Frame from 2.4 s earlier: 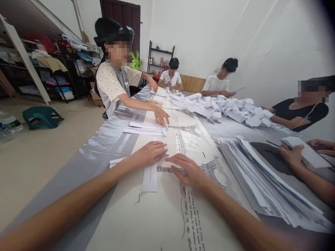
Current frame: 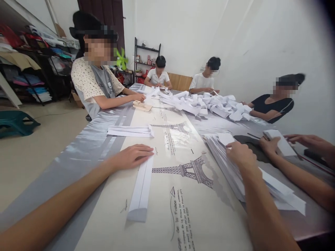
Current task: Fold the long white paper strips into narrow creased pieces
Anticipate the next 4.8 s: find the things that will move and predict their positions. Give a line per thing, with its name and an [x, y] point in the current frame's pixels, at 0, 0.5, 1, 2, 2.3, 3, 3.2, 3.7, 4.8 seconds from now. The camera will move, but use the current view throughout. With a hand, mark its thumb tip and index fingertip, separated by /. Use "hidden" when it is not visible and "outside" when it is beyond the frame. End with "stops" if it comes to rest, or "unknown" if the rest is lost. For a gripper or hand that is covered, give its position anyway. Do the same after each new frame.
long white paper strip: [246, 164] [243, 163] [222, 152] [162, 159] [162, 162] [168, 172] [162, 160] [160, 159] [161, 165]
left hand: [148, 158]/[156, 155] [148, 157]/[155, 155] [151, 154]/[145, 157] [160, 153]/[161, 155] [164, 155]/[163, 159] [153, 145]/[152, 147] [147, 141]/[143, 146] [142, 147]/[139, 150] [156, 159]/[159, 161]
right hand: [228, 151]/[227, 150] [225, 153]/[226, 152] [213, 136]/[216, 141] [171, 153]/[170, 144] [164, 162]/[158, 159] [165, 165]/[161, 171] [169, 164]/[173, 173] [176, 158]/[183, 167] [175, 164]/[175, 171]

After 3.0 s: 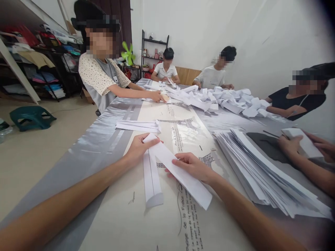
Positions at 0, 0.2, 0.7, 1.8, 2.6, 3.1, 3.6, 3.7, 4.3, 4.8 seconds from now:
long white paper strip: [175, 167] [169, 155] [167, 154] [168, 160] [169, 160] [169, 152] [168, 159] stops
left hand: [160, 140]/[158, 141] [154, 136]/[150, 140] [149, 141]/[145, 144] [162, 154]/[165, 156] [160, 153]/[161, 156] [158, 148]/[160, 151] [159, 163]/[163, 163] [159, 162]/[162, 165] [158, 160]/[161, 162] [160, 158]/[168, 154]
right hand: [172, 160]/[168, 166] [176, 159]/[180, 169] [184, 153]/[190, 163] [182, 159]/[182, 166] [181, 160]/[179, 165] [186, 154]/[181, 156] [177, 167]/[174, 168] [175, 166]/[169, 164] [172, 169]/[170, 174] [168, 165]/[161, 163]

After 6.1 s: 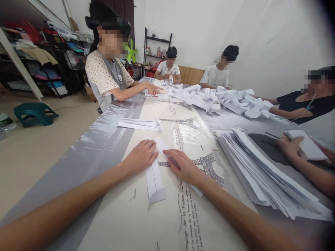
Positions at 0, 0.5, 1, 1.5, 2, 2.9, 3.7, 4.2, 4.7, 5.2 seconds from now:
folded white paper strip: [154, 173] [154, 173] [154, 173] [154, 177] [153, 177] [158, 180] [158, 176] [158, 176] [158, 175] [156, 168]
long white paper strip: [173, 162] [171, 162] [172, 155] [171, 157] [170, 157] [176, 159] [185, 166] [184, 167] [179, 167] [178, 166]
left hand: [158, 152]/[158, 145] [155, 150]/[153, 152] [154, 149]/[156, 151] [151, 152]/[159, 156] [153, 154]/[157, 158] [156, 165]/[161, 162] [171, 178]/[168, 156] [172, 178]/[168, 155] [172, 176]/[166, 160] [169, 172]/[166, 155]
right hand: [170, 161]/[163, 156] [168, 160]/[159, 155] [177, 163]/[166, 159] [172, 161]/[166, 158] [172, 162]/[164, 160] [171, 163]/[164, 165] [178, 161]/[177, 153] [181, 163]/[169, 157] [180, 166]/[165, 159] [180, 166]/[165, 161]

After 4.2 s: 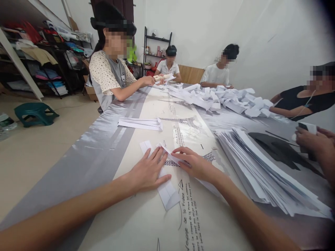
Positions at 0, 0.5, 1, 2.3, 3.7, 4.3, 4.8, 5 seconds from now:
folded white paper strip: [158, 174] [159, 173] [156, 167] [156, 166] [147, 165] stops
long white paper strip: [184, 166] [180, 166] [179, 165] [173, 160] [168, 157] [168, 154] stops
left hand: [172, 176]/[169, 154] [172, 175]/[167, 159] [169, 171]/[166, 153] [168, 159]/[170, 160] [154, 152]/[152, 153] [149, 146]/[141, 153] [149, 146]/[146, 149] [149, 149]/[148, 151]
right hand: [181, 162]/[169, 156] [180, 165]/[165, 158] [180, 165]/[165, 160] [177, 161]/[175, 161] [185, 166]/[191, 166] [190, 157]/[189, 158] [187, 158]/[183, 157] [186, 158]/[185, 159]

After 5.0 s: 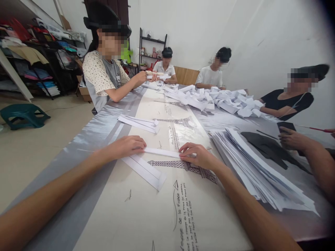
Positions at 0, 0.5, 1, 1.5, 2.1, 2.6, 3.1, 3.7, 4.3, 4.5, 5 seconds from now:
folded white paper strip: [141, 166] [141, 166] [141, 166] [141, 166] [141, 166] [141, 166] [137, 166] [135, 166] [129, 166] [126, 168] [129, 167]
long white paper strip: [163, 152] [164, 152] [160, 158] [158, 157] [157, 157] [157, 158] [159, 159] [165, 159] [168, 160] [167, 160] [170, 157]
left hand: [144, 150]/[143, 152] [144, 151]/[148, 155] [156, 160]/[156, 161] [150, 157]/[152, 162] [150, 158]/[151, 161] [151, 160]/[149, 162] [156, 169]/[152, 163] [156, 167]/[149, 164] [159, 176]/[154, 164] [158, 177]/[155, 163] [143, 155]/[133, 159]
right hand: [182, 158]/[180, 159] [185, 158]/[182, 159] [166, 164]/[158, 159] [167, 163]/[159, 160] [167, 163]/[158, 162] [168, 162]/[156, 163] [169, 162]/[156, 163] [170, 165]/[159, 165] [173, 165]/[166, 166] [171, 164]/[165, 161] [173, 161]/[171, 159]

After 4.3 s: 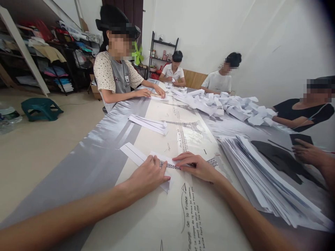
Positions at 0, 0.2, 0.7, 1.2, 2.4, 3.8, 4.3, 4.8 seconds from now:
folded white paper strip: [146, 165] [144, 165] [145, 164] [157, 171] [158, 172] [155, 170] [153, 169] [153, 172]
long white paper strip: [177, 162] [176, 162] [179, 160] [183, 161] [185, 174] [173, 173] [168, 172] [167, 175]
left hand: [167, 177]/[162, 165] [166, 178]/[164, 164] [152, 155]/[142, 159] [163, 165]/[166, 153] [164, 167]/[167, 154] [159, 164]/[166, 152] [160, 162]/[163, 153] [164, 172]/[168, 159]
right hand: [181, 168]/[175, 167] [180, 166]/[174, 163] [181, 163]/[179, 161] [184, 159]/[180, 158] [179, 165]/[177, 158] [178, 169]/[172, 177] [180, 172]/[163, 175] [173, 165]/[165, 154]

